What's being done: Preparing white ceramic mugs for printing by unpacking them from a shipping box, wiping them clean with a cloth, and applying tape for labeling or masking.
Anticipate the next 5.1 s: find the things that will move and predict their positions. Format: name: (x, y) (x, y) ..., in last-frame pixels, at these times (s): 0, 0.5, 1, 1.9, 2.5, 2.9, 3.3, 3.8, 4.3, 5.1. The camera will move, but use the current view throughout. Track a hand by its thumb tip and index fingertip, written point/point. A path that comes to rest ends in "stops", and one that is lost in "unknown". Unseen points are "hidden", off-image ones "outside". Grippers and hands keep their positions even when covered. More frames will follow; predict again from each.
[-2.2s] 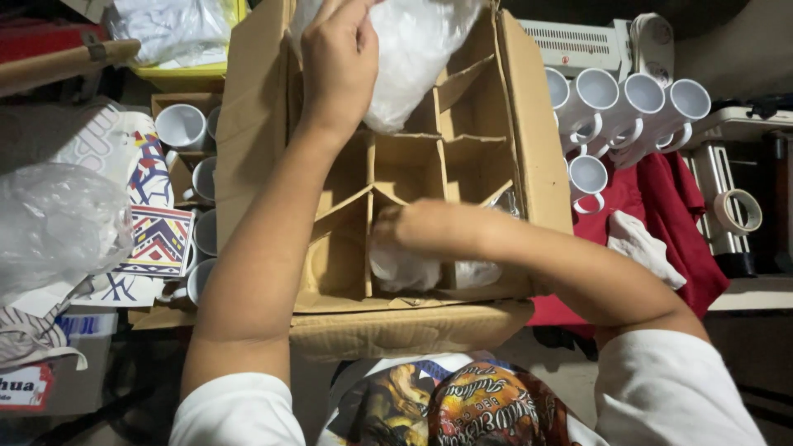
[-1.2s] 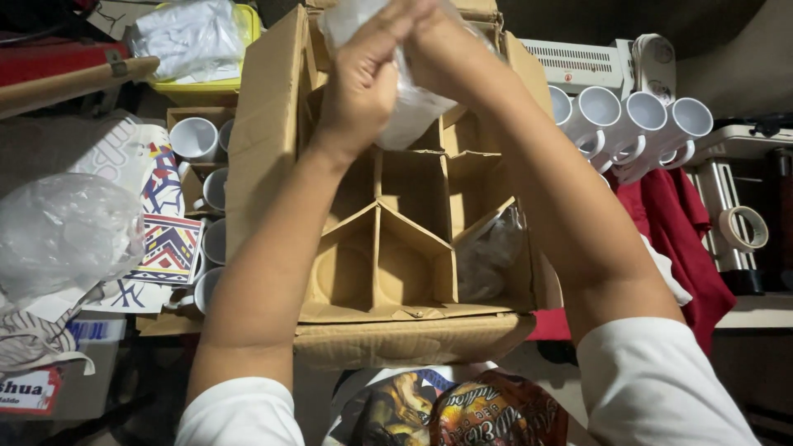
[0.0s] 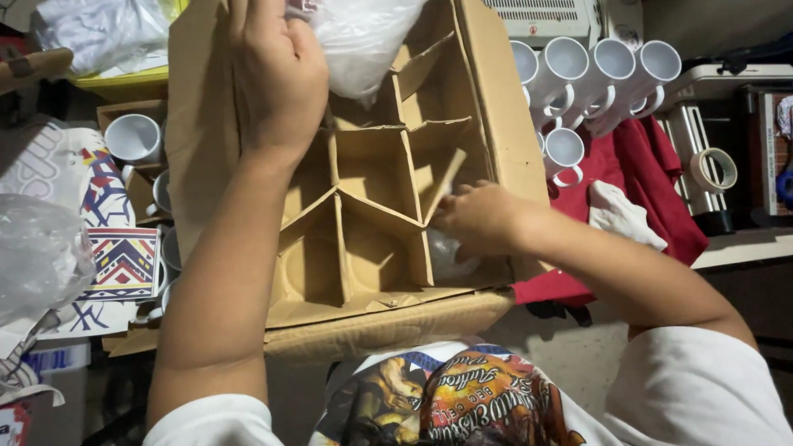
large clear plastic bag stuffed with wrappers: (362, 37) (358, 43) (387, 37) (368, 33) (368, 13) (368, 25) (364, 11) (321, 15) (375, 44) (370, 62)
small clear plastic wrapper: (452, 254) (459, 248) (465, 17) hidden hidden hidden hidden hidden hidden hidden
left hand: (277, 23)/outside (278, 24)/outside (312, 29)/outside (319, 45)/outside (317, 41)/outside (315, 41)/outside (319, 32)/outside (369, 60)/(357, 61) (402, 33)/(391, 27) (244, 153)/(213, 132)
right hand: (455, 258)/(444, 229) (466, 217)/(453, 213) (469, 10)/(468, 15) (351, 71)/(332, 41) (328, 46)/(320, 32) (394, 62)/(372, 6) (356, 54)/(345, 42) (358, 108)/outside (390, 35)/(386, 13) (473, 92)/(486, 83)

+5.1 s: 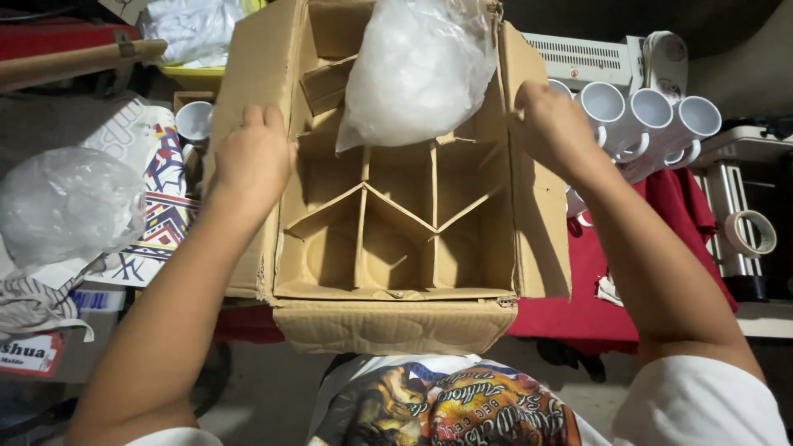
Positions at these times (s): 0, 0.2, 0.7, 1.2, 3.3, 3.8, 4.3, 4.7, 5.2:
large clear plastic bag stuffed with wrappers: (419, 74) (419, 74) (419, 74) (419, 74) (584, 117) outside outside outside outside
cardboard tray with dividers: (399, 155) (394, 156) (400, 162) (402, 154) (523, 230) (656, 305) outside outside outside
left hand: (294, 143)/(271, 122) (286, 151)/(280, 133) (299, 156)/(291, 144) (309, 157)/(295, 147) unknown
right hand: (508, 114)/(521, 107) (504, 127)/(511, 114) (484, 134)/(492, 134) (509, 125)/(512, 118) (697, 163)/(681, 163) outside outside outside outside

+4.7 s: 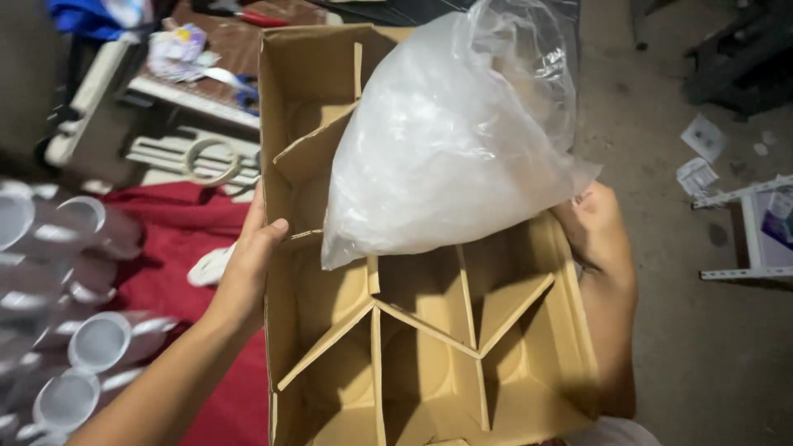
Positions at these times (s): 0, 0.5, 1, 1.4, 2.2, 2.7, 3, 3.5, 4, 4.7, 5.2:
large clear plastic bag stuffed with wrappers: (452, 139) (453, 102) (401, 141) (320, 258) (296, 290) (282, 301) outside (234, 422) (469, 127) hidden hidden
cardboard tray with dividers: (419, 258) (430, 205) (396, 236) (338, 316) (311, 328) (294, 333) (294, 333) (294, 333) (294, 333) hidden hidden
left hand: (282, 230)/(273, 172) (312, 183)/(307, 144) (287, 221)/(281, 184) (237, 340)/(224, 304) (244, 369)/(213, 355) (304, 340)/(265, 310) outside (262, 433)/(241, 433) (486, 169)/(479, 163) (400, 235)/(378, 229) outside
right hand: (547, 192)/(538, 188) (536, 156)/(528, 143) (496, 180)/(500, 189) (415, 250)/(412, 247) (354, 271)/(356, 255) (323, 300)/(305, 278) (218, 431)/(178, 429) (242, 417)/(225, 412) (419, 180)/(420, 170) (401, 313)/(371, 304) outside

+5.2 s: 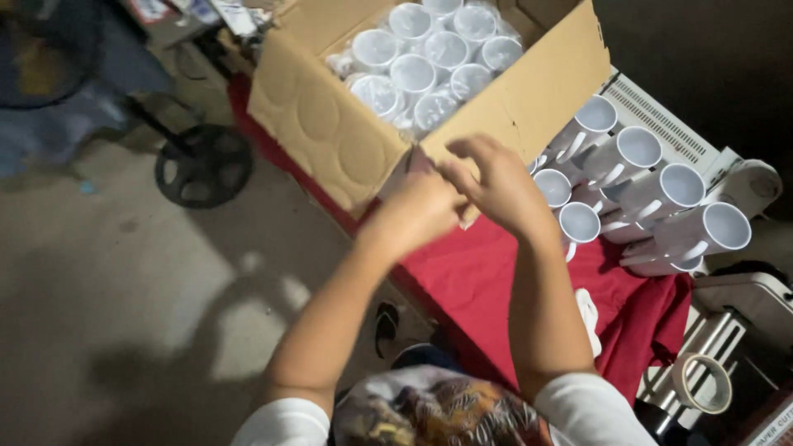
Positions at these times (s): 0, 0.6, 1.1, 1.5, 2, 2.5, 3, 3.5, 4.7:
white ceramic mug: (477, 25) (477, 25) (477, 25) (444, 27) (454, 27) outside outside outside outside
clear plastic mug sleeve: (481, 25) (481, 25) (481, 25) (446, 22) (454, 29) (448, 5) outside outside outside
left hand: (459, 210)/(457, 209) (367, 49)/(366, 38) (407, 19)/(410, 15) (465, 46)/(464, 39) (476, 42)/(478, 28) outside outside outside outside
right hand: (443, 168)/(450, 152) (372, 16)/(383, 14) (447, 16)/(457, 14) outside outside outside outside outside outside

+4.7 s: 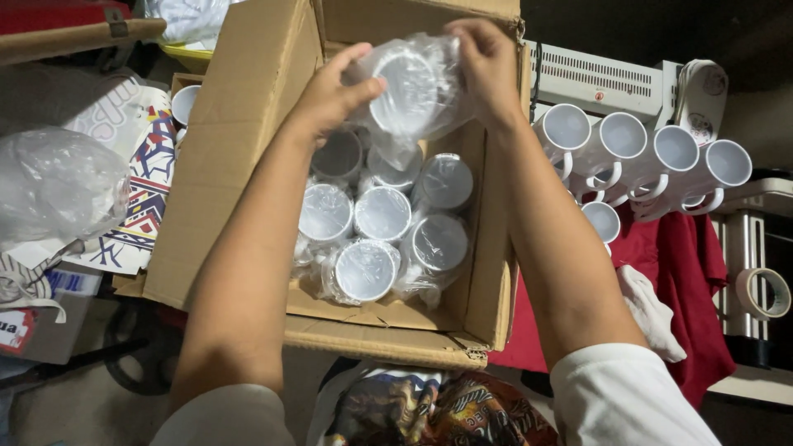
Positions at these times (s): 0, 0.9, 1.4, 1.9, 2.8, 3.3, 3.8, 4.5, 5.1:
white ceramic mug: (406, 89) (404, 100) (446, 62) (450, 41) (500, 36) (535, 63) (598, 130) (667, 202) (646, 220)
clear plastic mug sleeve: (419, 94) (406, 107) (447, 80) (387, 40) (450, 107) (455, 101) (455, 101) hidden hidden
white wiping cloth: (649, 312) (649, 312) (649, 312) (649, 312) (649, 312) (649, 312) (649, 312) (606, 291) (699, 259)
left hand: (385, 86)/(371, 45) (381, 77)/(372, 57) (417, 71)/(400, 45) (356, 46)/(352, 39) (451, 128)/(443, 127) (514, 126)/(514, 135) (561, 145)/(572, 176) (644, 232)/(621, 242) (626, 263)/(618, 254)
right hand: (455, 33)/(447, 27) (426, 93)/(417, 73) (465, 64)/(465, 65) (480, 33)/(467, 49) (540, 63)/(503, 69) (510, 128)/(497, 113) (577, 225)/(584, 203) (575, 307)/(581, 299) (719, 275)/(682, 256)

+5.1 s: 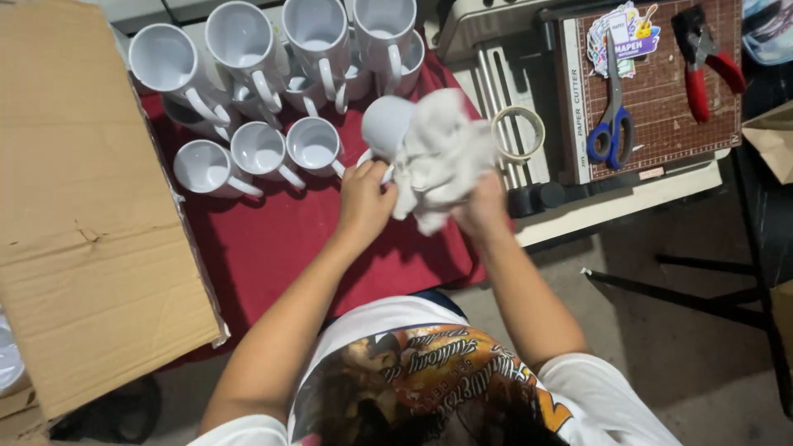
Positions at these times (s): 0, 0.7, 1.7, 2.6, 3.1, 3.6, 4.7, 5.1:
white ceramic mug: (390, 129) (419, 147) (396, 164) (409, 148) (423, 142) (408, 156) (346, 131) (411, 150)
white wiping cloth: (440, 156) (441, 195) (399, 232) (432, 206) (446, 202) (426, 221) (500, 176) (463, 136)
left hand: (395, 183)/(387, 175) (410, 199)/(404, 188) (367, 146)/(369, 132) (394, 146)/(365, 104) (366, 137)/(385, 129) (397, 152)/(387, 134) (326, 137)/(313, 116) (426, 182)/(371, 126)
right hand: (475, 163)/(449, 152) (444, 158)/(426, 147) (405, 216)/(396, 186) (431, 185)/(414, 161) (448, 183)/(418, 160) (408, 191)/(405, 161) (448, 172)/(434, 157) (459, 153)/(445, 141)

